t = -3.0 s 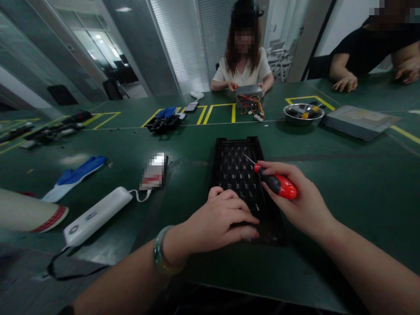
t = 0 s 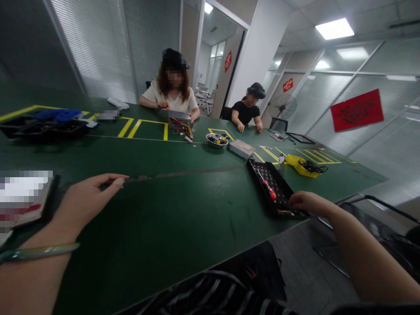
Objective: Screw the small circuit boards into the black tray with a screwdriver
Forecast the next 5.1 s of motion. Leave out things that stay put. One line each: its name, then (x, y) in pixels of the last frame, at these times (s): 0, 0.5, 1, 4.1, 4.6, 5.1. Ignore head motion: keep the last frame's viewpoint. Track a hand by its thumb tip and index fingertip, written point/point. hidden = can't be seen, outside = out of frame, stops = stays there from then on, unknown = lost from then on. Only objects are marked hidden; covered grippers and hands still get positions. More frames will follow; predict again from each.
red and black screwdriver: (268, 188) (268, 188) (268, 188) (268, 188) (244, 191) (204, 196)
black plastic tray: (273, 187) (273, 187) (273, 187) (273, 187) (240, 190) (218, 192)
small yellow circuit board: (284, 213) (284, 213) (284, 213) hidden hidden (218, 198)
left hand: (121, 181)/(120, 180) (123, 183)/(123, 181) (123, 183)/(123, 181) (128, 186)/(136, 185) stops

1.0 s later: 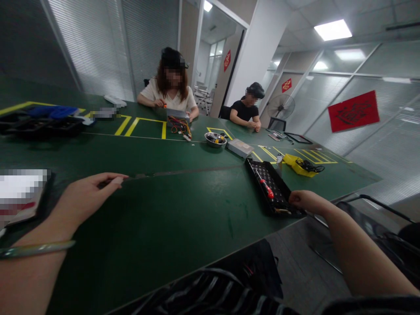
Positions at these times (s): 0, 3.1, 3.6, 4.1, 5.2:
red and black screwdriver: (266, 187) (266, 187) (241, 190) (205, 193) (163, 194)
black plastic tray: (272, 186) (272, 186) (238, 189) (215, 191) (175, 191)
small yellow circuit board: (282, 211) hidden hidden (216, 197) (172, 196)
left hand: (120, 182)/(121, 180) (126, 184)/(133, 184) (128, 185)/(134, 184) (128, 184)/(134, 185) (134, 185)/(139, 185)

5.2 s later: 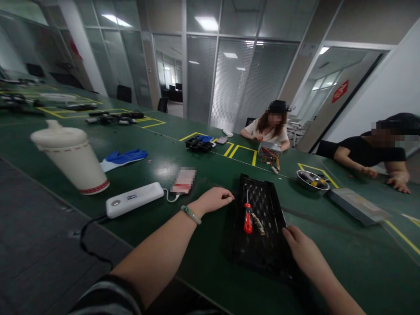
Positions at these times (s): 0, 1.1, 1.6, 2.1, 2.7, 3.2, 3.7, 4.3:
red and black screwdriver: (247, 216) (247, 216) (247, 216) (247, 216) (247, 216) (247, 216) (247, 216) (267, 212)
small yellow circuit board: (259, 225) (259, 225) (259, 225) (259, 225) (268, 219) (272, 222) (271, 216) hidden
left hand: (233, 200)/(234, 200) (233, 200)/(234, 201) (234, 202)/(236, 203) (235, 203)/(237, 204) (236, 201)/(238, 203) (236, 202)/(237, 204) (253, 216)/(249, 220) (251, 216)/(249, 218)
right hand: (285, 228)/(283, 238) (286, 229)/(284, 235) (287, 235)/(284, 240) (266, 232)/(261, 222) (274, 226)/(269, 216) (272, 226)/(269, 218) (268, 231)/(256, 218) (276, 223)/(274, 210)

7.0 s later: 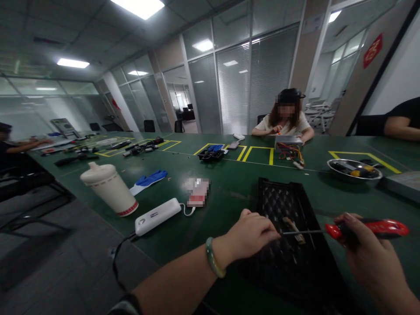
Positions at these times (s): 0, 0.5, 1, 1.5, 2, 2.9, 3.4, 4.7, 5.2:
red and black screwdriver: hidden (374, 233) (375, 236) (377, 237) (325, 229) (340, 228) (321, 240) (367, 244) (357, 250)
small yellow circuit board: (294, 231) (294, 231) (298, 232) (288, 222) (287, 226) (294, 285) (292, 291) (285, 289) (285, 289)
left hand: (282, 238)/(275, 239) (273, 228)/(273, 230) (288, 229)/(300, 226) (285, 225)/(286, 220) (280, 233)/(281, 227) (283, 276)/(281, 278) (284, 282)/(284, 285) (272, 241)/(271, 243) (268, 269)/(266, 271)

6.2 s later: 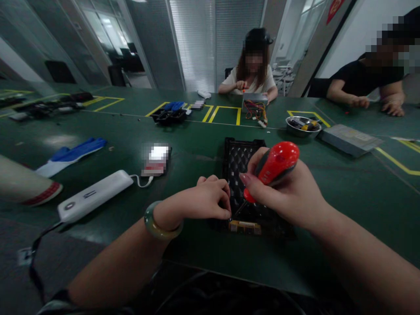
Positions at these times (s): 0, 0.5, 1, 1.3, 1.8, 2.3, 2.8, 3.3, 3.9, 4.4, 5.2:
red and black screwdriver: (265, 173) (271, 182) (262, 184) (257, 187) (249, 183) (249, 176) (295, 149) (274, 154) (289, 156) (287, 167) (280, 171)
left hand: (229, 215)/(227, 215) (228, 215)/(226, 215) (228, 215)/(230, 209) (231, 217)/(228, 213) (231, 215)/(229, 211) (231, 216)/(230, 209) (232, 217)/(229, 217) (238, 199)/(234, 202) (247, 204)/(249, 201) (250, 212)/(253, 213) (249, 212)/(253, 213)
right hand: (242, 180)/(252, 182) (245, 187)/(255, 189) (238, 198)/(251, 193) (241, 218)/(245, 185) (244, 201)/(236, 161) (245, 197)/(239, 159) (279, 157)/(280, 136) (264, 156)/(265, 144) (276, 161)/(274, 143) (272, 174)/(270, 156) (266, 176)/(266, 161)

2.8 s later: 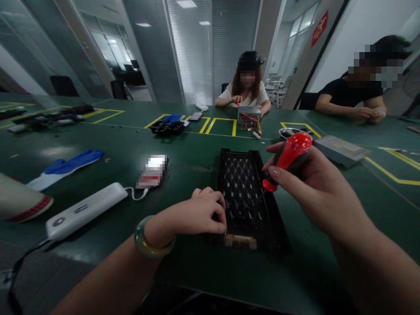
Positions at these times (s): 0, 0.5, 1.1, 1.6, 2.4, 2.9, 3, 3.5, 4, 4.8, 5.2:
red and black screwdriver: (282, 164) (266, 167) (277, 171) (276, 181) (270, 184) (268, 192) (269, 191) (272, 193) (270, 197) (275, 201) (278, 198)
left hand: (227, 230)/(224, 230) (233, 212)/(229, 214) (242, 216)/(244, 213) (245, 225)/(248, 226) (243, 224)/(248, 225) (246, 229)/(249, 229) (246, 229)/(249, 229) (247, 231)/(250, 229) (245, 230)/(248, 230) (246, 234)/(249, 234) (247, 233)/(250, 233)
right hand: (268, 171)/(269, 152) (256, 169)/(258, 158) (265, 176)/(264, 158) (262, 189)/(260, 171) (257, 190)/(256, 174) (256, 202)/(258, 186) (258, 202)/(260, 186) (262, 204)/(259, 189) (261, 212)/(258, 195) (263, 221)/(260, 203) (266, 214)/(266, 186)

